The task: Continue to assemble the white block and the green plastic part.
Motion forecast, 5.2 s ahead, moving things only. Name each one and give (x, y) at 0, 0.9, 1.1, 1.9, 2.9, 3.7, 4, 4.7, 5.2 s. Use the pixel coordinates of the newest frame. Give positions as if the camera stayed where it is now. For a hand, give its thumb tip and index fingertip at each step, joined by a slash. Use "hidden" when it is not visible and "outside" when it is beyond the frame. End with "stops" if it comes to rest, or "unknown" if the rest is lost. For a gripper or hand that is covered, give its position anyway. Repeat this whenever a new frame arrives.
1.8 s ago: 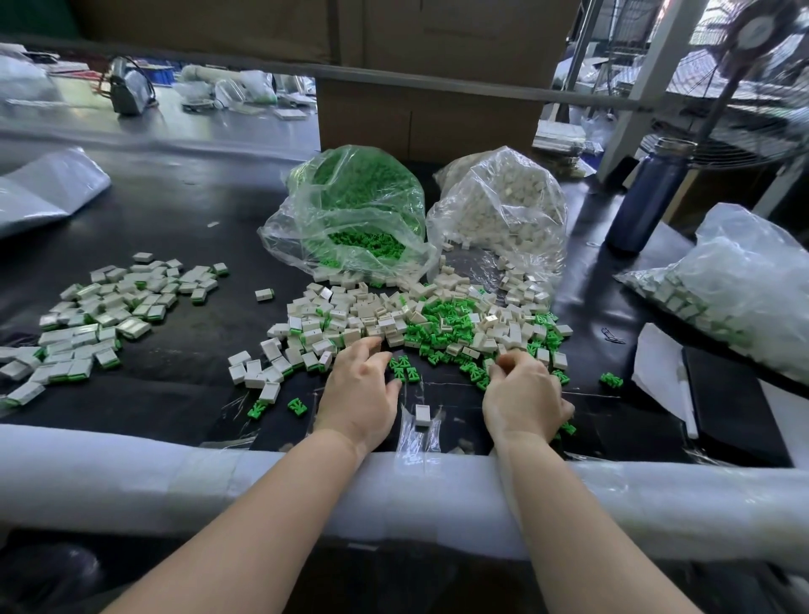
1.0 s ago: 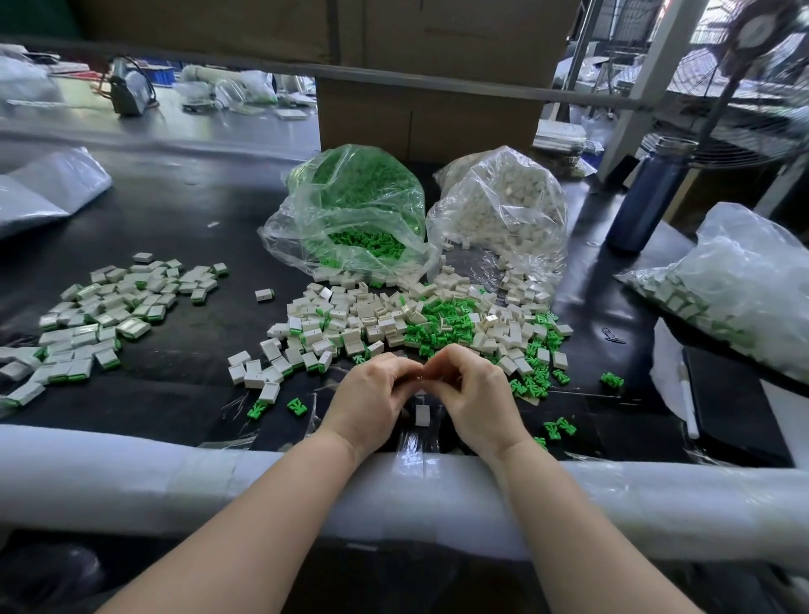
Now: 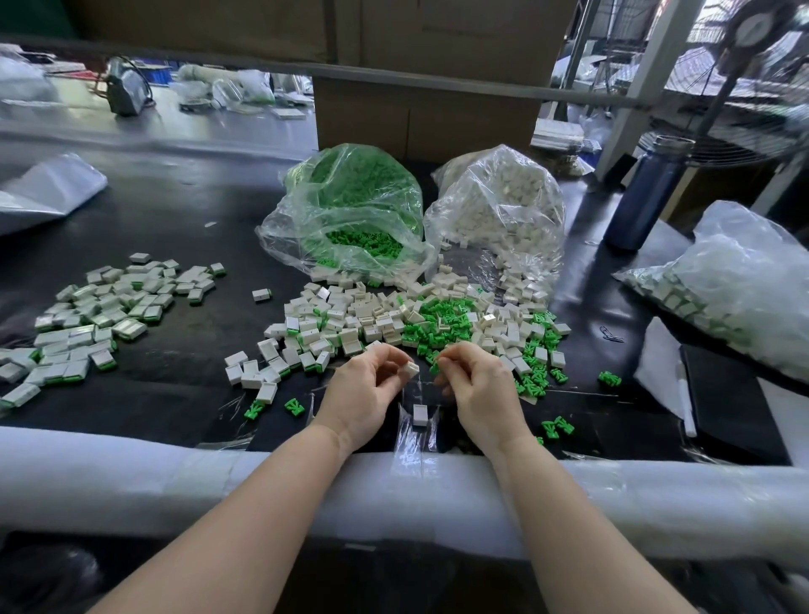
small white block: (412, 368) (418, 378) (418, 385) (417, 375) (420, 378) (424, 365) (422, 367) hidden hidden
green plastic part: hidden hidden hidden hidden (417, 377) (424, 362) (424, 364) hidden hidden
left hand: (410, 373)/(414, 367) (414, 376)/(425, 371) (414, 382)/(427, 378) (423, 377)/(424, 373) (421, 382)/(429, 377) (433, 364)/(428, 364) (422, 369)/(424, 367) (437, 374)/(441, 365) (435, 379)/(445, 371)
right hand: (438, 359)/(431, 365) (426, 378)/(422, 372) (426, 386)/(426, 376) (427, 370)/(427, 371) (420, 377)/(425, 380) (429, 360)/(430, 361) (427, 362)/(426, 366) (422, 357)/(417, 370) (422, 364)/(412, 368)

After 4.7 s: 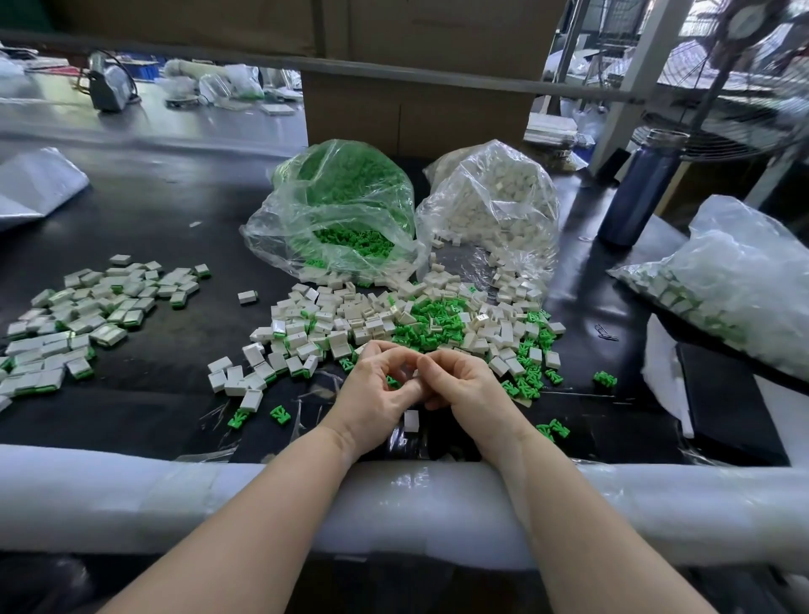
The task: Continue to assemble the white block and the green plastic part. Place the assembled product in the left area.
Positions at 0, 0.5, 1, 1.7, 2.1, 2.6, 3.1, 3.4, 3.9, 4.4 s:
left hand: (428, 378)/(433, 369) (426, 383)/(436, 375) (425, 387)/(437, 381) (426, 381)/(433, 375) (423, 373)/(423, 365) (422, 378)/(421, 358) (345, 350)/(347, 335) (360, 357)/(342, 335) (387, 364)/(380, 340) (398, 366)/(402, 359)
right hand: (412, 361)/(407, 374) (412, 367)/(402, 372) (414, 370)/(406, 378) (414, 361)/(405, 375) (418, 368)/(423, 370) (420, 366)/(424, 372) (475, 351)/(474, 354) (480, 360)/(482, 340) (463, 354)/(472, 331) (466, 351)/(466, 342)

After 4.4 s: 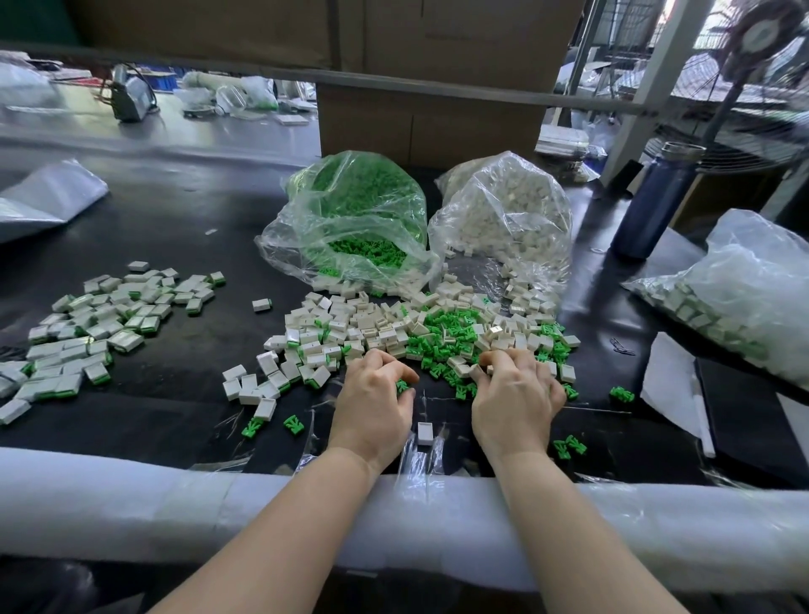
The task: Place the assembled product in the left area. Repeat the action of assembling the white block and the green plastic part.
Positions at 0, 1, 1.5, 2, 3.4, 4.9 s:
small white block: hidden (417, 387) (425, 383) (433, 389) (432, 406) hidden
green plastic part: hidden hidden (447, 377) (442, 385) hidden (437, 391)
left hand: (412, 378)/(416, 371) (418, 386)/(422, 370) (425, 382)/(430, 375) (433, 390)/(438, 381) (429, 398)/(440, 394) (430, 391)/(434, 406)
right hand: (479, 363)/(479, 354) (457, 376)/(466, 373) (448, 375)/(439, 368) (444, 381)/(444, 372) (434, 407)/(441, 396) (435, 392)/(436, 404)

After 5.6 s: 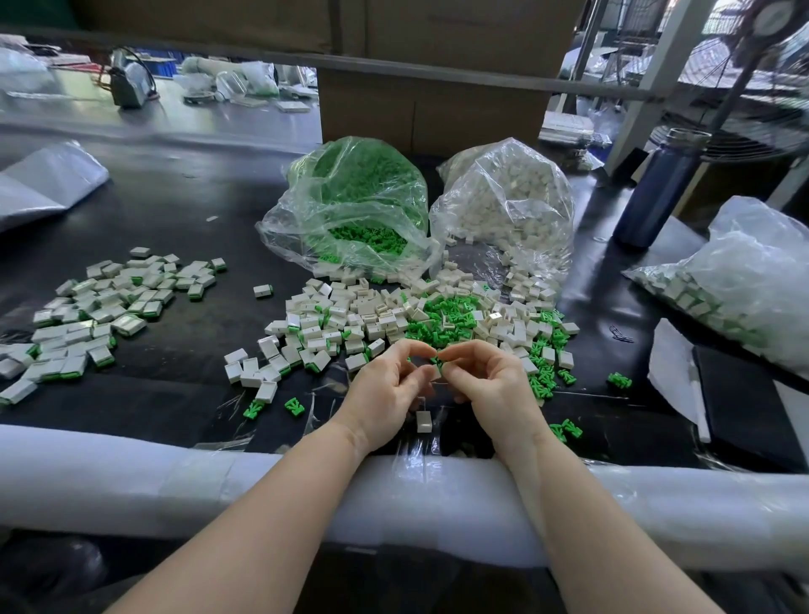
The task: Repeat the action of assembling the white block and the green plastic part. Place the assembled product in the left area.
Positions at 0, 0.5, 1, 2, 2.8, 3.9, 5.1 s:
left hand: (435, 368)/(439, 357) (434, 368)/(439, 371) (434, 381)/(437, 382) (443, 377)/(446, 370) (436, 385)/(451, 377) (389, 345)/(397, 327) (409, 358)/(412, 346)
right hand: (442, 367)/(438, 358) (438, 366)/(440, 371) (432, 382)/(436, 390) (430, 355)/(416, 372) (429, 366)/(420, 380) (451, 358)/(453, 363) (449, 349)/(451, 348)

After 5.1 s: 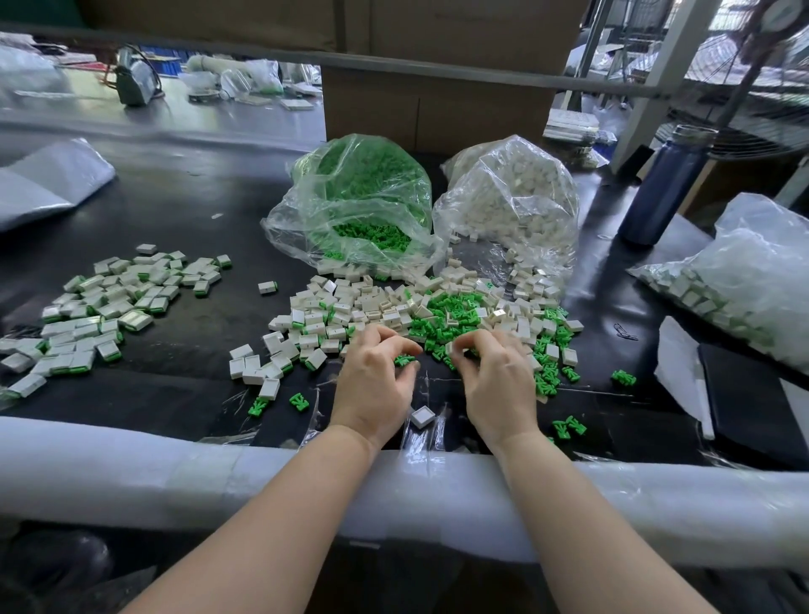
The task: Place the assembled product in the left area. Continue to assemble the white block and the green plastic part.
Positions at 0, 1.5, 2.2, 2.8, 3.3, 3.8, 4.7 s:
small white block: hidden (423, 363) (432, 373) (432, 382) (434, 386) (435, 369) (437, 373)
green plastic part: hidden (446, 360) (441, 368) (436, 374) (438, 370) (441, 365) hidden
left hand: (414, 355)/(417, 342) (427, 369)/(430, 358) (433, 374)/(438, 365) (430, 377)/(440, 376) (433, 379)/(442, 377) (435, 367)/(439, 367) (436, 367)/(443, 371)
right hand: (454, 346)/(455, 345) (449, 357)/(438, 351) (434, 367)/(432, 368) (436, 383)/(441, 371) (433, 382)/(437, 373) (440, 364)/(439, 364) (438, 364)/(439, 372)

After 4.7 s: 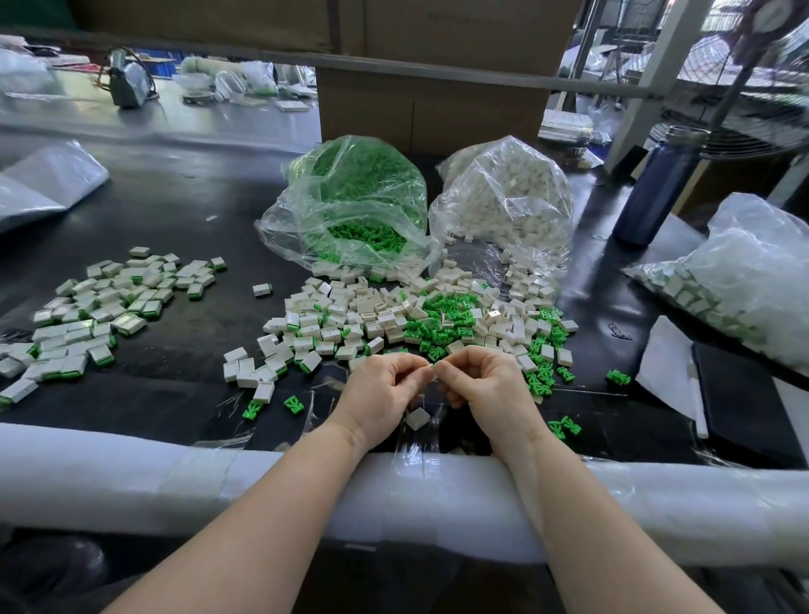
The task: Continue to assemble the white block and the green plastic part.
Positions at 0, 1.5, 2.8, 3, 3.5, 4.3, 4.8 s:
right hand: (434, 366)/(434, 374) (427, 365)/(415, 382) stops

